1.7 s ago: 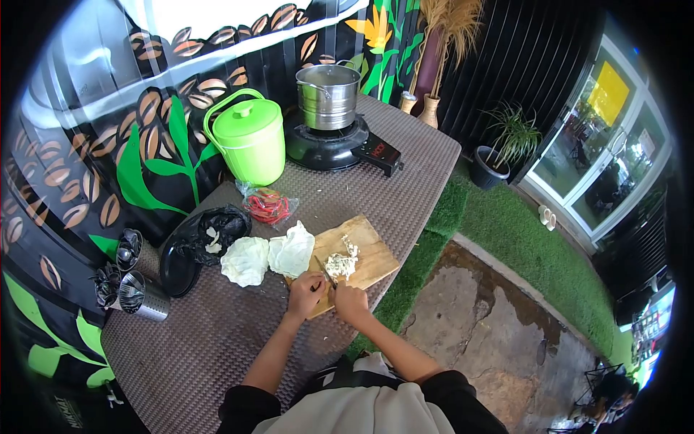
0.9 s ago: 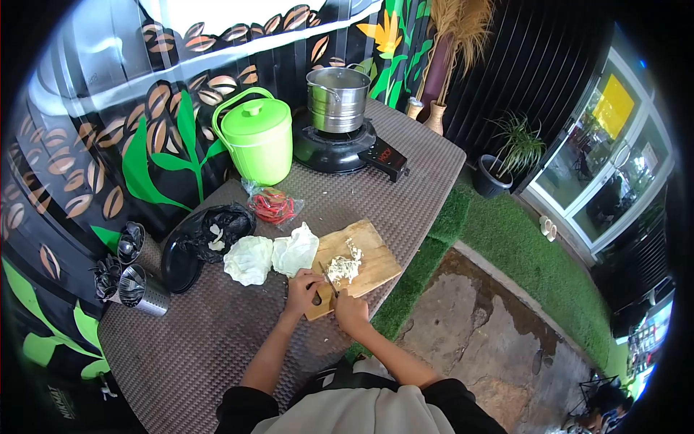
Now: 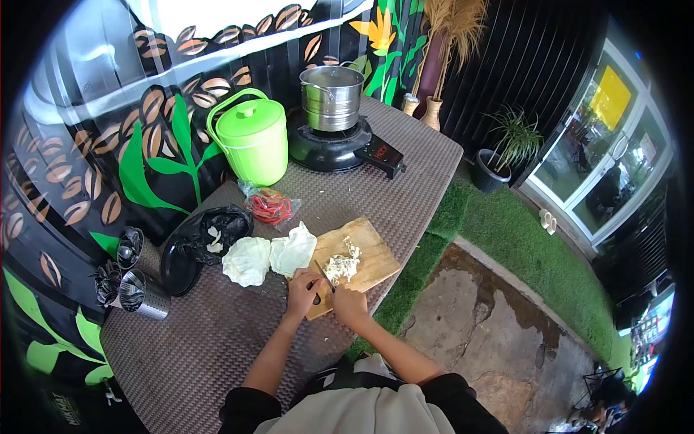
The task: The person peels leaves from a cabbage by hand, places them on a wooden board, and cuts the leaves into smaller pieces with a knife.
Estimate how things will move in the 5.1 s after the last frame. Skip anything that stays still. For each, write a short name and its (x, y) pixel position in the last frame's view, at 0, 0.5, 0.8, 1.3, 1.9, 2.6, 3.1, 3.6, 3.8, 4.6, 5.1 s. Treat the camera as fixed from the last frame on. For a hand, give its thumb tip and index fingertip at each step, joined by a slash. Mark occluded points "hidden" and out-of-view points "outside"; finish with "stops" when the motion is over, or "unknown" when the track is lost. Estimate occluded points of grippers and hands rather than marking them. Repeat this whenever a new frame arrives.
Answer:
black-handled kitchen knife: (327, 280) (340, 277) (363, 257) (372, 256) (375, 274) (362, 274) (355, 272) (367, 272) (365, 275) (370, 286) (372, 282)
left hand: (321, 281)/(321, 278) (326, 281)/(325, 278) (335, 270)/(337, 265) (332, 274)/(333, 270) (336, 261)/(349, 253) (329, 260)/(338, 258) (326, 253)/(340, 241) (336, 259)/(341, 249) (340, 269)/(340, 256) (344, 289)/(349, 268) (350, 279)/(351, 273)
right hand: (333, 298)/(342, 295) (343, 291)/(355, 291) (367, 272)/(374, 271) (378, 266)/(385, 266) (382, 286)/(391, 287) (369, 283)/(376, 284) (362, 279)/(368, 272) (378, 283)/(385, 278) (375, 286)/(383, 283) (376, 300)/(383, 300) (378, 297)/(384, 297)

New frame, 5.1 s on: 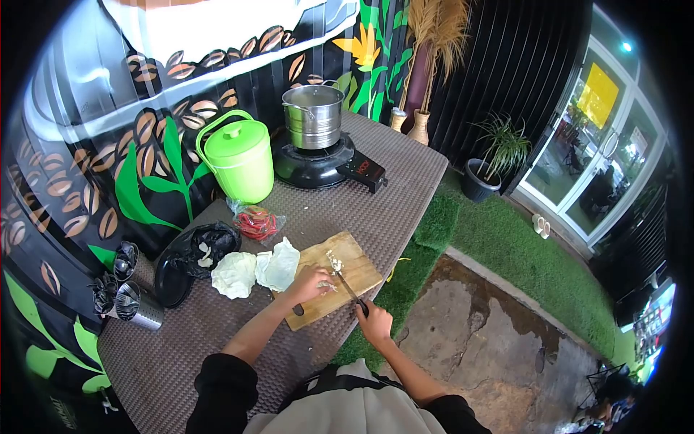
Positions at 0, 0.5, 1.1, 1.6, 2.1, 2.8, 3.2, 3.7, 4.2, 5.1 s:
black-handled kitchen knife: (352, 293) (350, 294) (343, 293) (341, 288) (340, 292) (338, 291) (338, 280) (335, 273) (335, 274) (329, 280)
left hand: (331, 290)/(332, 285) (326, 279)/(324, 275) (316, 295)/(320, 271) (327, 298)/(329, 273) (323, 296)/(322, 274) (330, 290)/(327, 278) (327, 289)/(325, 274) (323, 290)/(319, 272) (325, 290)/(323, 276) (324, 289)/(322, 278)
right hand: (358, 307)/(364, 307) (356, 306)/(364, 307) (347, 307)/(356, 309) (344, 300)/(349, 304) (341, 304)/(350, 307) (339, 306)/(349, 307) (338, 291)/(348, 292) (336, 286)/(347, 287) (336, 284)/(345, 287) (331, 295)/(340, 294)

